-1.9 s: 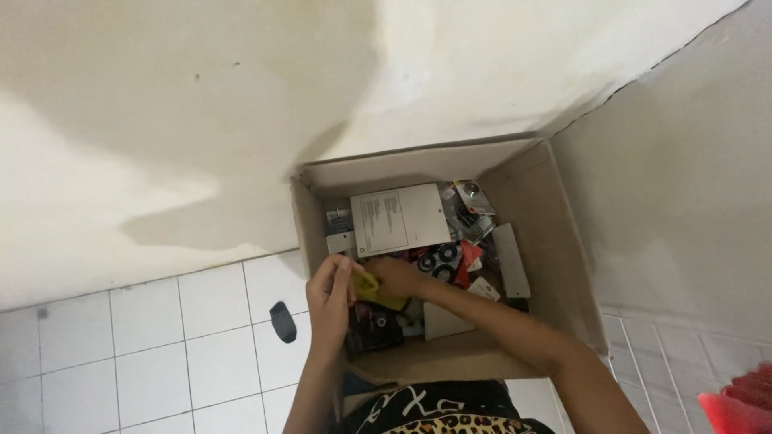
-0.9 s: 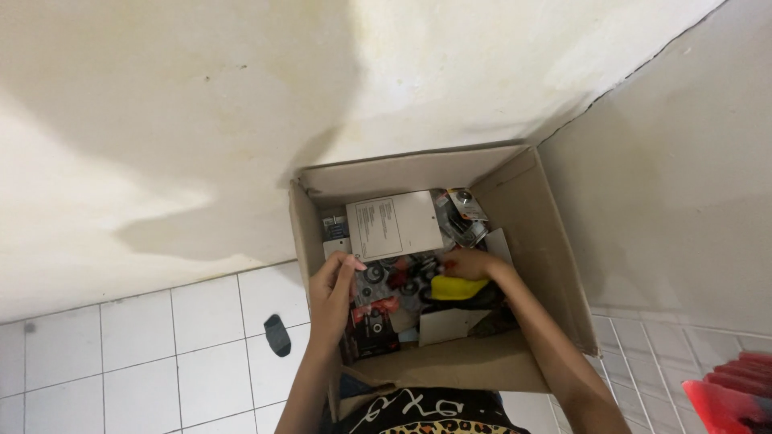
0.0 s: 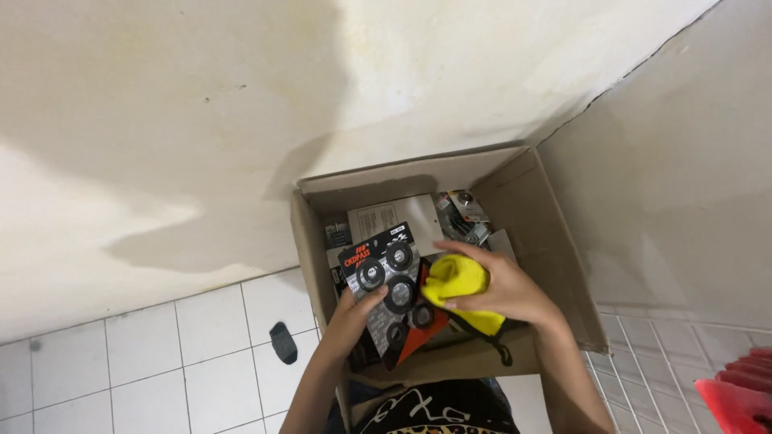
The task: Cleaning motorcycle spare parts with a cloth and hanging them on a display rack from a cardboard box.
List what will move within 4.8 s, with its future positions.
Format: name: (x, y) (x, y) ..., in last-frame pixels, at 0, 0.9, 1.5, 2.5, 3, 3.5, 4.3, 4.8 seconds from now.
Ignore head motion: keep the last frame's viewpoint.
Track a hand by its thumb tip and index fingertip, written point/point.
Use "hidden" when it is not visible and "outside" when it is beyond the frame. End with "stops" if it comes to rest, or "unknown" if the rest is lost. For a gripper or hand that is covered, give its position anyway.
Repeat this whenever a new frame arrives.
yellow and black cloth: (462, 289) (402, 315) (409, 310) (416, 293) (416, 284) (395, 289) (454, 314) (428, 298)
black and orange blister pack of ring seals: (396, 293) (384, 295) (388, 298) (395, 304) (398, 321) (395, 329) (386, 299) (385, 297)
left hand: (383, 289)/(387, 278) (359, 267)/(376, 281) (365, 270)/(380, 287) (350, 276)/(355, 307) (368, 279)/(372, 309) (370, 296)/(377, 308) (351, 278)/(358, 278) (349, 269)/(363, 271)
right hand: (448, 305)/(437, 245) (403, 324)/(396, 291) (397, 319)/(396, 295) (399, 291)/(406, 268) (403, 288)/(406, 265) (390, 277)/(399, 254) (450, 297)/(441, 275) (428, 306)/(424, 270)

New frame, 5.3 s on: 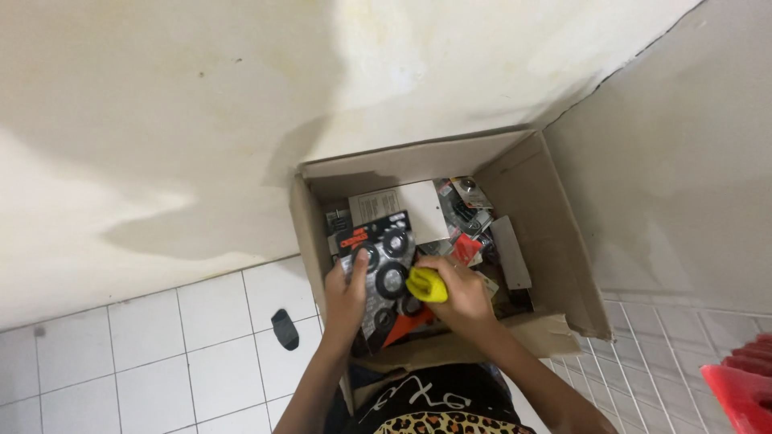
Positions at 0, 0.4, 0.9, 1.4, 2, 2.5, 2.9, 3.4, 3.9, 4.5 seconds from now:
yellow and black cloth: (426, 286) (442, 309) (444, 295) (408, 308) (402, 321) (377, 360) (423, 325) (416, 300) (412, 306) (411, 284)
black and orange blister pack of ring seals: (387, 281) (374, 265) (377, 268) (371, 269) (375, 271) (369, 267) (367, 267) (374, 274) (376, 280) (386, 293)
left hand: (362, 253)/(373, 262) (333, 248)/(349, 246) (337, 249)/(349, 246) (343, 256)/(358, 259) (338, 258)/(354, 257) (325, 257)/(341, 252) (323, 255)/(340, 252) (341, 255)/(356, 256) (337, 257)/(360, 257) (349, 260)/(366, 293)
right hand: (420, 288)/(422, 262) (424, 319)/(432, 291) (443, 287)/(464, 278) (422, 326)/(413, 287) (400, 330)/(411, 301) (383, 375)/(374, 337) (416, 329)/(430, 303) (411, 299)/(420, 270) (400, 308)/(400, 273) (405, 287)/(413, 254)

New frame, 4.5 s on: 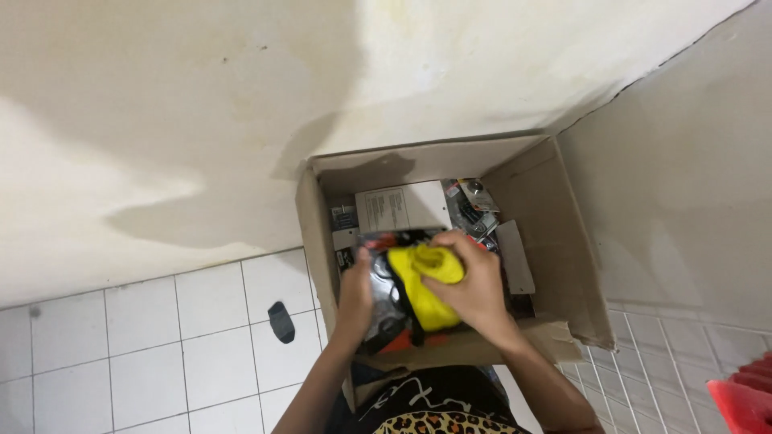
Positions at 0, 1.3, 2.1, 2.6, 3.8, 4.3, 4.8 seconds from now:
yellow and black cloth: (426, 282) (443, 244) (406, 259) (415, 275) (423, 280) (451, 256) (433, 260)
black and orange blister pack of ring seals: (396, 291) (404, 293) (403, 310) (393, 310) (408, 312) (412, 306) (414, 307)
left hand: (361, 255)/(375, 289) (360, 262)/(371, 284) (393, 264)/(392, 264) (386, 262)/(390, 269) (416, 286)/(412, 280) (414, 288)/(412, 261) (413, 289)/(412, 261)
right hand: (419, 285)/(429, 252) (449, 246)/(449, 214) (441, 289)/(429, 261) (460, 310)/(453, 300) (428, 295)/(435, 270) (461, 268)/(450, 241) (436, 277)/(424, 243)

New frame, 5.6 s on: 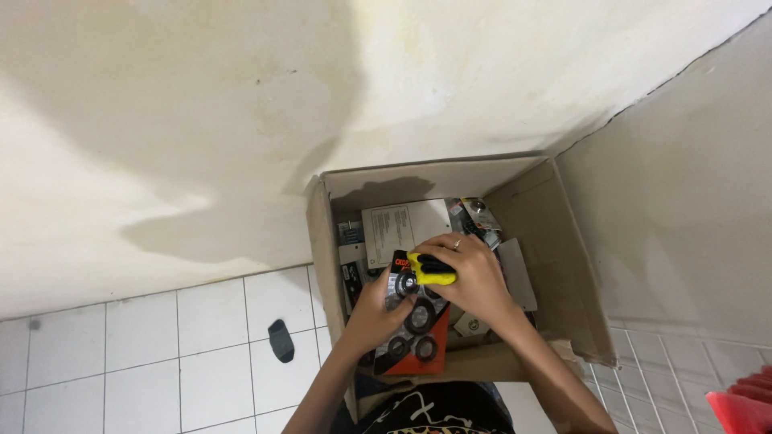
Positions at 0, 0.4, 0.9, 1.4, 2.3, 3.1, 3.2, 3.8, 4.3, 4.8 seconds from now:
yellow and black cloth: (432, 270) (430, 273) (458, 275) (442, 298) (450, 275) (405, 310) (395, 335) (440, 314) (414, 316) (458, 291)
black and orange blister pack of ring seals: (417, 316) (419, 316) (414, 314) (408, 302) (413, 304) (402, 297) (405, 292) (400, 288) (402, 292) (405, 294)
left hand: (414, 299)/(415, 273) (418, 299)/(418, 271) (411, 295)/(412, 276) (400, 284)/(398, 269) (404, 287)/(401, 271) (373, 264)/(388, 285) (371, 263)/(388, 282) (362, 261)/(373, 283) (379, 265)/(389, 278) (368, 266)/(379, 286)
right hand: (423, 280)/(417, 252) (423, 284)/(413, 257) (449, 290)/(448, 261) (436, 309)/(438, 276) (433, 287)/(450, 259) (414, 311)/(405, 299) (396, 323)/(393, 312) (427, 327)/(447, 304) (427, 318)/(425, 295) (443, 293)/(467, 277)

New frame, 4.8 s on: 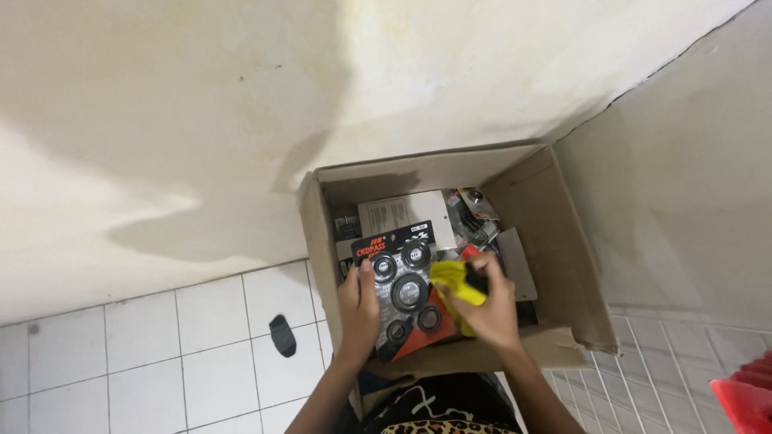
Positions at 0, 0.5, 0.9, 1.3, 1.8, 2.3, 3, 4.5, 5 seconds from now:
yellow and black cloth: (458, 286) (450, 303) (452, 287) (439, 247) (386, 247) (362, 275) (383, 250) (408, 277) (410, 298)
black and orange blister pack of ring seals: (405, 291) (396, 282) (380, 271) (404, 279) (390, 286) (401, 265) (402, 305) (403, 316) (399, 318)
left hand: (366, 264)/(378, 284) (350, 268)/(368, 266) (348, 266)/(371, 258) (381, 285)/(389, 265) (338, 266)/(376, 251) (339, 268)/(380, 253) (353, 265)/(389, 257) (349, 263)/(391, 260) (353, 260)/(399, 249)
right hand: (444, 289)/(467, 271) (435, 305)/(446, 269) (444, 295)/(449, 259) (442, 246)/(449, 208) (384, 257)/(393, 224) (362, 290)/(357, 250) (378, 260)/(388, 225) (405, 285)/(394, 261) (421, 309)/(405, 282)

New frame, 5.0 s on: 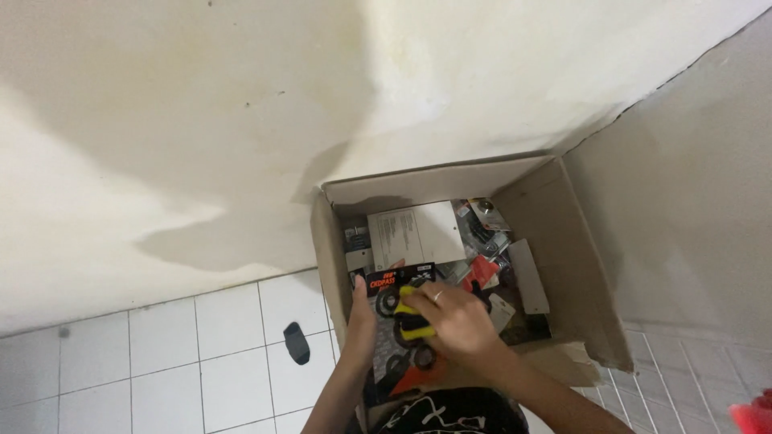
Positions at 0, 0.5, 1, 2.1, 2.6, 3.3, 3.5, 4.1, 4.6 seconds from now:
yellow and black cloth: (414, 313) (437, 305) (439, 316) (446, 331) (479, 293) (471, 324) (479, 329) (494, 325) (436, 320)
black and orange blister pack of ring seals: (403, 333) (408, 329) (405, 330) (398, 312) (426, 271) (419, 278) (428, 284) (401, 273) (413, 297)
left hand: (358, 274)/(404, 263) (383, 281)/(387, 301) (376, 280)/(375, 303) (356, 272)/(385, 287) (402, 287)/(389, 265) (396, 298)/(394, 269) (412, 309)/(407, 273) (392, 299)/(376, 263) (409, 323)/(394, 267)
right hand: (425, 324)/(409, 297) (447, 323)/(431, 285) (436, 322)/(435, 286) (438, 335)/(444, 302) (468, 286)/(470, 274) (466, 316)/(467, 306) (471, 320)/(473, 307) (493, 315)/(504, 291) (435, 329)/(427, 299)

